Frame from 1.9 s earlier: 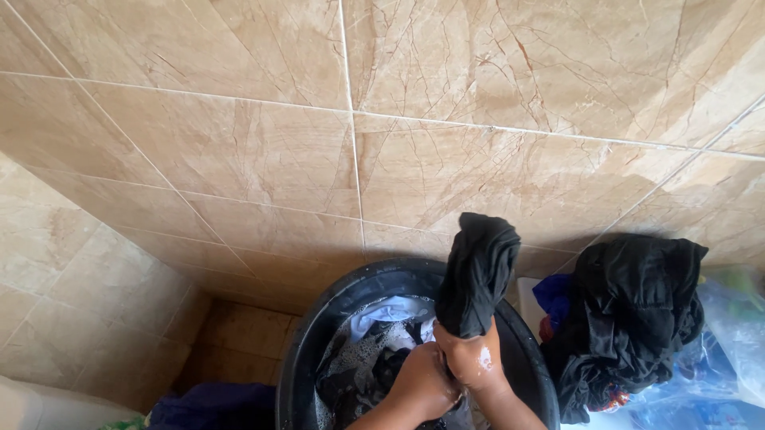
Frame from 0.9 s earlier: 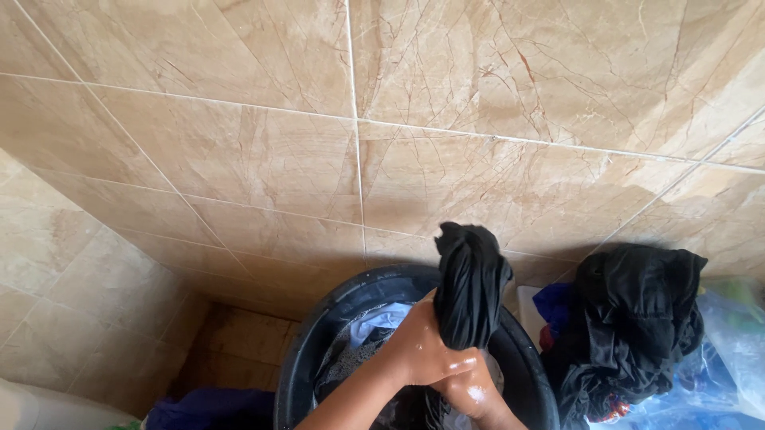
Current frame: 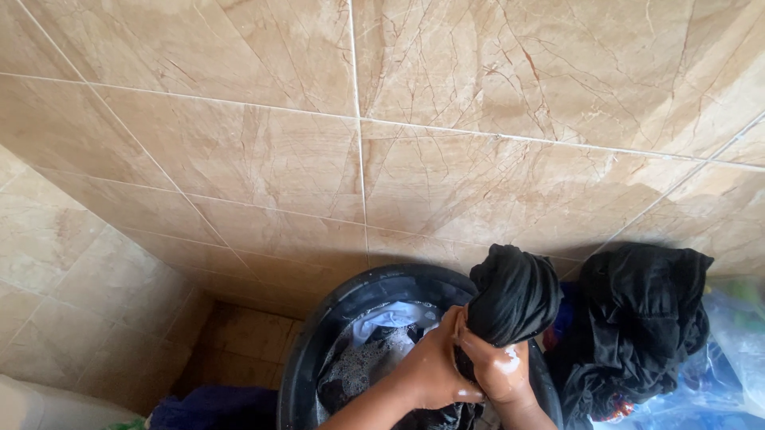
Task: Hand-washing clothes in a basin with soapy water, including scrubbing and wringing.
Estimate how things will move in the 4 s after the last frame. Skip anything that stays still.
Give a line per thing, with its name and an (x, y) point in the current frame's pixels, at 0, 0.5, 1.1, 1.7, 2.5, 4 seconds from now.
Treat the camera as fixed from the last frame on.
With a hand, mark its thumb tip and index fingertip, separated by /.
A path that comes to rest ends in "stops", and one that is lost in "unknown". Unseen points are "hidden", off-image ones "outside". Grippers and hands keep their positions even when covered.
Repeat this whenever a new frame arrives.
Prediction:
large black garment: (507, 308) (502, 314) (506, 324) (525, 316) (498, 337) (502, 316)
left hand: (486, 396)/(474, 313) (480, 350)/(475, 289) (500, 357)/(507, 288) (441, 378)/(442, 352) (433, 345)/(447, 295) (478, 379)/(467, 319)
right hand: (463, 329)/(465, 317) (483, 332)/(471, 322) (446, 361)/(455, 323) (467, 332)/(478, 303) (454, 380)/(446, 345) (464, 344)/(466, 332)

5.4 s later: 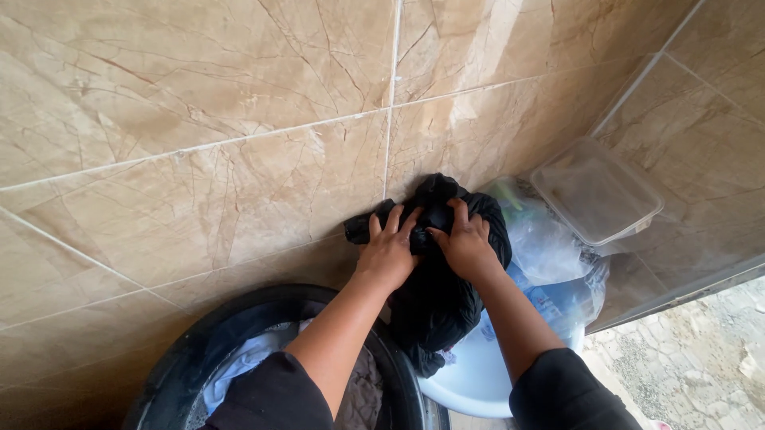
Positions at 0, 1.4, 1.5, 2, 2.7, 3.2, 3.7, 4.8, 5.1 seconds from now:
large black garment: (430, 227) (448, 226) stops
smaller black garment: hidden outside outside (291, 404) (281, 370) (291, 386) (302, 378) (294, 406) (294, 413)
left hand: (416, 259)/(418, 210) outside outside (245, 348)/(252, 357) (271, 324)/(294, 327) (309, 385)/(275, 339) (307, 423)/(297, 358) (273, 389)/(279, 392) (295, 381)/(294, 374)
right hand: (430, 232)/(454, 201) (355, 401)/(340, 365) (361, 399)/(348, 376) (315, 361)/(310, 361) (280, 365)/(269, 378) (305, 355)/(290, 314) (311, 392)/(297, 351) outside/(290, 408) (284, 401)/(297, 411)

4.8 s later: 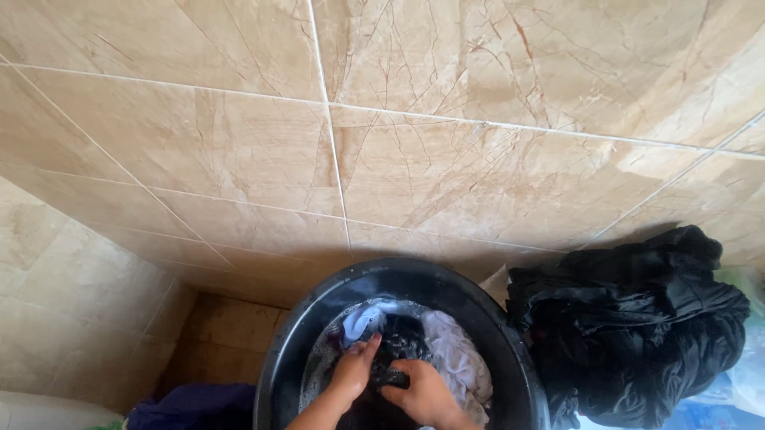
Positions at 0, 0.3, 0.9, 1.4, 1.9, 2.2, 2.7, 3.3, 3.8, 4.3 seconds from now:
smaller black garment: (392, 368) (390, 373) (397, 377) (429, 382) (405, 362) (404, 358) (407, 368) (411, 379) (400, 379) (410, 381)
left hand: (376, 341)/(375, 346) (397, 345)/(395, 338) (392, 328)/(385, 332) (447, 336)/(448, 359) (412, 390)/(407, 335) (394, 385)/(403, 354) (382, 384)/(374, 385) (386, 368)/(372, 344) (394, 329)/(402, 331) (390, 346)/(394, 364)
right hand: (388, 393)/(393, 368) (394, 360)/(398, 375) (405, 330)/(399, 347) (427, 337)/(416, 327) (424, 366)/(429, 325) (424, 382)/(413, 354) (421, 374)/(427, 363) (430, 349)/(432, 344) (404, 335)/(397, 344) (413, 357)/(414, 352)

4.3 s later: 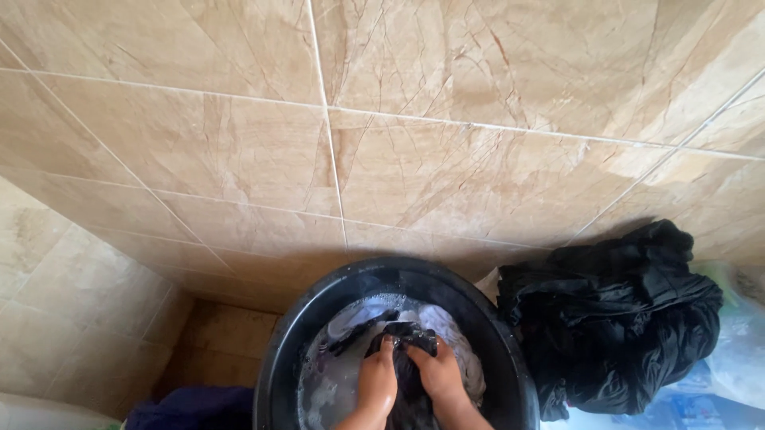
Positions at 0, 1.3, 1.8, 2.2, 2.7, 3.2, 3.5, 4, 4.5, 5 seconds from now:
smaller black garment: (406, 370) (402, 368) (392, 375) (391, 376) (395, 376) (382, 390) (395, 394) (395, 382) (410, 374) (391, 368)
left hand: (387, 339)/(392, 358) (399, 384)/(393, 345) (378, 397)/(394, 352) unknown
right hand: (409, 346)/(409, 342) (424, 374)/(421, 332) (399, 394)/(403, 353) (401, 381)/(405, 351) (416, 354)/(415, 337) (375, 356)/(379, 349) (411, 340)/(400, 364) (397, 338)/(393, 344) (439, 308)/(412, 313) (398, 326)/(398, 328)

